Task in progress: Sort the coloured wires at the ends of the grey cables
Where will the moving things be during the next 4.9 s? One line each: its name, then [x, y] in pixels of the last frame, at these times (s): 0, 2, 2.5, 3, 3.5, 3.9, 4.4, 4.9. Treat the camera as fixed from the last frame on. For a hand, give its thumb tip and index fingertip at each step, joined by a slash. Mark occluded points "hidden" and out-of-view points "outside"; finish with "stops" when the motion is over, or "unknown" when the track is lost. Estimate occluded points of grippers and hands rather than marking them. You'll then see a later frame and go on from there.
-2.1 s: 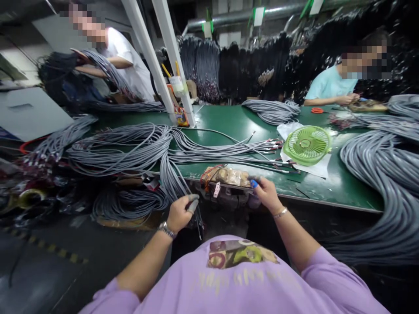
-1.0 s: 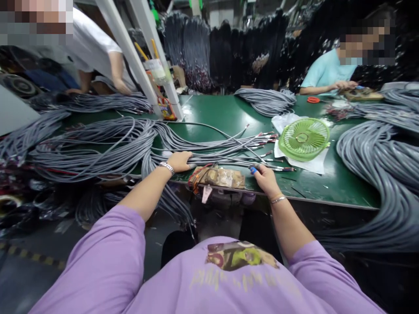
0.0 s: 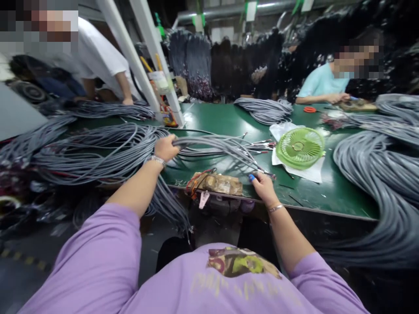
bunch of grey cables with coloured wire ends: [213, 143] [97, 260] [177, 227] [181, 227] [193, 236] [165, 230] [188, 235] [181, 228]
left hand: [180, 144]/[176, 143] [123, 255]/[153, 250] [193, 223]/[195, 227] [202, 229]/[199, 221] [204, 261]/[212, 248] [176, 243]/[188, 243] [205, 251]/[205, 247] [197, 236]/[203, 235]
right hand: [249, 176]/[248, 179] [252, 177]/[250, 176] [208, 246]/[208, 242] [194, 248]/[192, 241] unknown

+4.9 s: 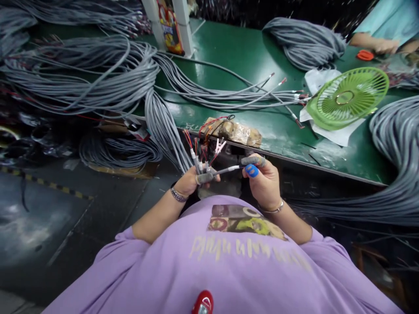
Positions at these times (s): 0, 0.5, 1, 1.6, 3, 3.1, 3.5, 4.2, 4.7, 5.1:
bunch of grey cables with coloured wire ends: [197, 166] [140, 167] [185, 169] [197, 172] [190, 168] [189, 168] [189, 167] [190, 159] [195, 151] [197, 152]
left hand: [213, 175]/[216, 177] [151, 166]/[165, 179] [206, 166]/[206, 165] [216, 176]/[212, 182] [208, 168]/[208, 174] [208, 168]/[207, 173] [208, 166]/[206, 171] [210, 165]/[204, 170] [214, 161]/[208, 166] [215, 161]/[210, 164]
right hand: [248, 167]/[243, 162] [267, 161]/[265, 163] [214, 168]/[216, 168] [207, 167]/[214, 169] [210, 162]/[213, 166] [210, 162]/[213, 166] [211, 165]/[216, 168] [227, 153]/[223, 161] [225, 134]/[213, 145] [226, 133]/[214, 143]

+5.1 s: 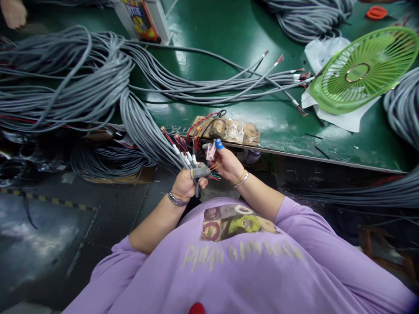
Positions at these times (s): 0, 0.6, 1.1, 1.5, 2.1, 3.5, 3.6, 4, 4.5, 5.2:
bunch of grey cables with coloured wire ends: [187, 162] [185, 171] [184, 168] [186, 167] [182, 173] [182, 170] [182, 170] [182, 171] [182, 174] [195, 181]
left hand: [208, 171]/[203, 173] [209, 176]/[204, 183] [209, 171]/[204, 179] [210, 170]/[206, 178] [207, 172]/[204, 180] [205, 166]/[202, 173] [204, 166]/[202, 172] [206, 166]/[203, 173] [205, 170]/[203, 178] [216, 184]/[214, 190]
right hand: [218, 135]/[205, 147] [213, 144]/[209, 153] [215, 141]/[208, 152] [218, 133]/[206, 147] [214, 141]/[207, 151] [214, 140]/[208, 149] [215, 139]/[207, 150] [217, 134]/[208, 149] [224, 136]/[209, 148] [207, 178]/[212, 178]

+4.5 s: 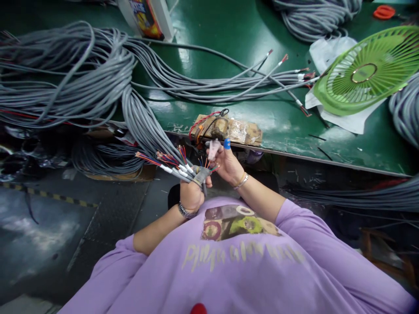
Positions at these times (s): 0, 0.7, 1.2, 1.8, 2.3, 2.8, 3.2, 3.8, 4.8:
bunch of grey cables with coloured wire ends: [183, 173] [196, 180] [190, 176] [183, 178] [181, 175] [183, 175] [182, 175] [181, 176] [183, 162]
left hand: [207, 170]/[205, 177] [217, 184]/[215, 189] [213, 175]/[212, 180] [206, 174]/[206, 179] [202, 171]/[202, 175] [204, 171]/[203, 176] [203, 171]/[201, 175] [203, 173]/[201, 179] [208, 172]/[203, 177]
right hand: [226, 135]/[211, 147] [208, 177]/[214, 177] [217, 174]/[219, 171] [206, 169]/[212, 172] [209, 176]/[215, 176] [208, 171]/[212, 172] [211, 174]/[214, 175] [208, 171]/[212, 171] [216, 141]/[212, 152]

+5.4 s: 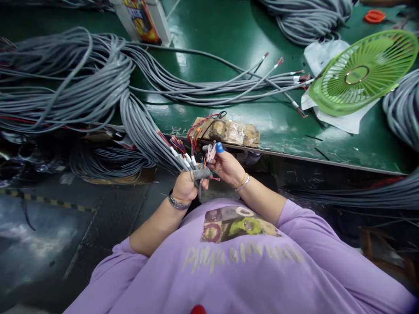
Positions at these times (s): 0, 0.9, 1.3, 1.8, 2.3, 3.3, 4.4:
bunch of grey cables with coloured wire ends: [186, 161] [184, 170] [184, 168] [186, 167] [182, 173] [185, 173] [189, 176]
left hand: [209, 171]/[205, 176] [209, 174]/[203, 180] [208, 170]/[204, 175] [210, 170]/[208, 177] [206, 174]/[203, 179] [206, 170]/[204, 176] [212, 176]/[211, 183]
right hand: [217, 139]/[208, 151] [216, 141]/[208, 152] [216, 145]/[217, 156] [216, 139]/[209, 152] [221, 139]/[210, 152] [217, 138]/[209, 152] [214, 169]/[215, 172]

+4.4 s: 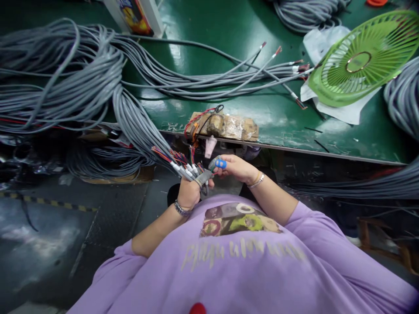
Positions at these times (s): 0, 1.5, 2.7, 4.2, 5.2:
bunch of grey cables with coloured wire ends: [187, 173] [185, 163] [183, 166] [189, 175] [181, 176]
left hand: [210, 172]/[210, 179] [210, 165]/[205, 171] [207, 163]/[206, 171] [210, 173]/[209, 181] [202, 170]/[204, 178]
right hand: [212, 164]/[213, 168] [214, 133]/[209, 148] [217, 137]/[213, 150] [206, 167]/[212, 169] [202, 165]/[209, 167]

